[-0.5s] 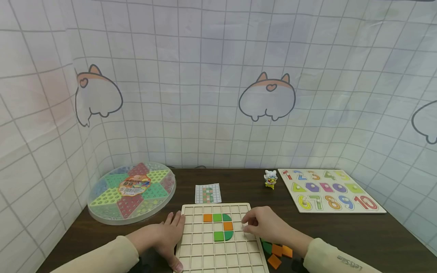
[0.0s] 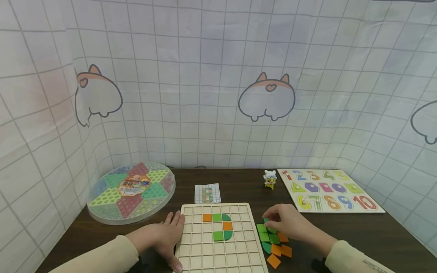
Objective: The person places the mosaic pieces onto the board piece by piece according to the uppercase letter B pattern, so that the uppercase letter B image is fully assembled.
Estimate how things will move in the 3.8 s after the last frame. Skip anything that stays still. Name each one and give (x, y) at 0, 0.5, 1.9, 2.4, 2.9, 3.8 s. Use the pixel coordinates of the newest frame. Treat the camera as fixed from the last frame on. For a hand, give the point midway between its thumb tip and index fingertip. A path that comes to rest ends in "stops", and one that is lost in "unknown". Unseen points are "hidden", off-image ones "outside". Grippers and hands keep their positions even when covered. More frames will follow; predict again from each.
light green square tile: (272, 230) (272, 229) (247, 220) (216, 224) (209, 227) (206, 227)
right hand: (261, 220) (270, 223) (244, 218) (215, 222) (207, 226) (205, 225)

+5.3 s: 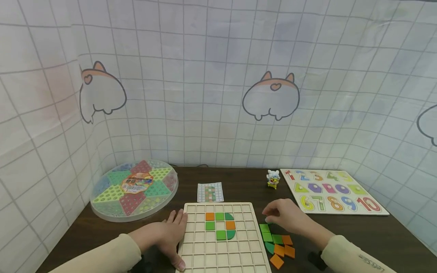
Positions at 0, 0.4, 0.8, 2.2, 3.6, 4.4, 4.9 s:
orange square tile: (287, 240) (287, 239) (286, 237) (233, 229) (210, 236) stops
right hand: (261, 216) (282, 232) (283, 232) (232, 226) (211, 235) stops

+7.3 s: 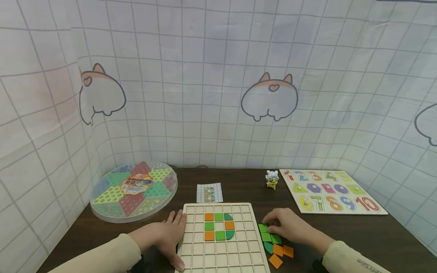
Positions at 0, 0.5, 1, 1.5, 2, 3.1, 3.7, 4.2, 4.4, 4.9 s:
light green square tile: (264, 228) (263, 225) (264, 223) (232, 237) (212, 247) stops
right hand: (261, 225) (262, 223) (262, 222) (232, 235) (213, 245) (211, 247) (216, 245) (246, 230) (263, 230) (287, 243)

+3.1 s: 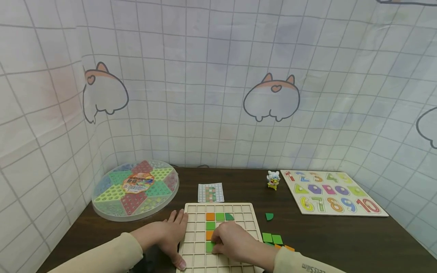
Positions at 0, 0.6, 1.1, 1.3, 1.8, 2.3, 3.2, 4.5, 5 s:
orange square tile: (290, 249) (290, 249) (290, 249) (290, 249) (289, 252) (291, 250) (266, 236) (222, 247) (222, 247)
right hand: (212, 246) (217, 244) (247, 230) (264, 230) (288, 243) (288, 247) (265, 233) (223, 245) (221, 243)

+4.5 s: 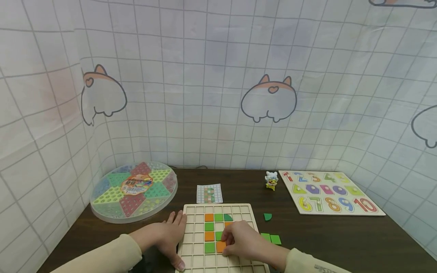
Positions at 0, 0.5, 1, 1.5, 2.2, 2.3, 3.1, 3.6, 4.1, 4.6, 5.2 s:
dark green quarter-circle tile: (268, 217) (268, 217) (268, 217) (268, 217) (268, 217) (268, 217) (268, 218) (268, 218) (256, 221) (247, 228) (234, 245)
right hand: (222, 246) (220, 243) (220, 243) (224, 239) (264, 208) (265, 210) (263, 215) (264, 216) (254, 218) (244, 221) (232, 237)

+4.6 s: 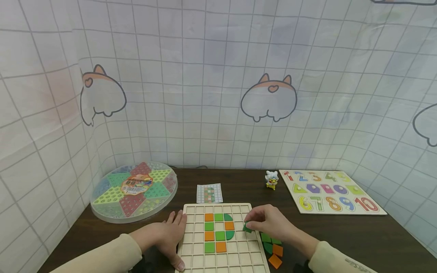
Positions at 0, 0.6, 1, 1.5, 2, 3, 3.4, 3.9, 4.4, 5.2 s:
dark green quarter-circle tile: (247, 228) (234, 244) stops
right hand: (244, 221) (232, 237) (229, 240) (229, 242) (230, 244) (243, 235) (266, 233) (275, 246) (278, 245) (274, 244)

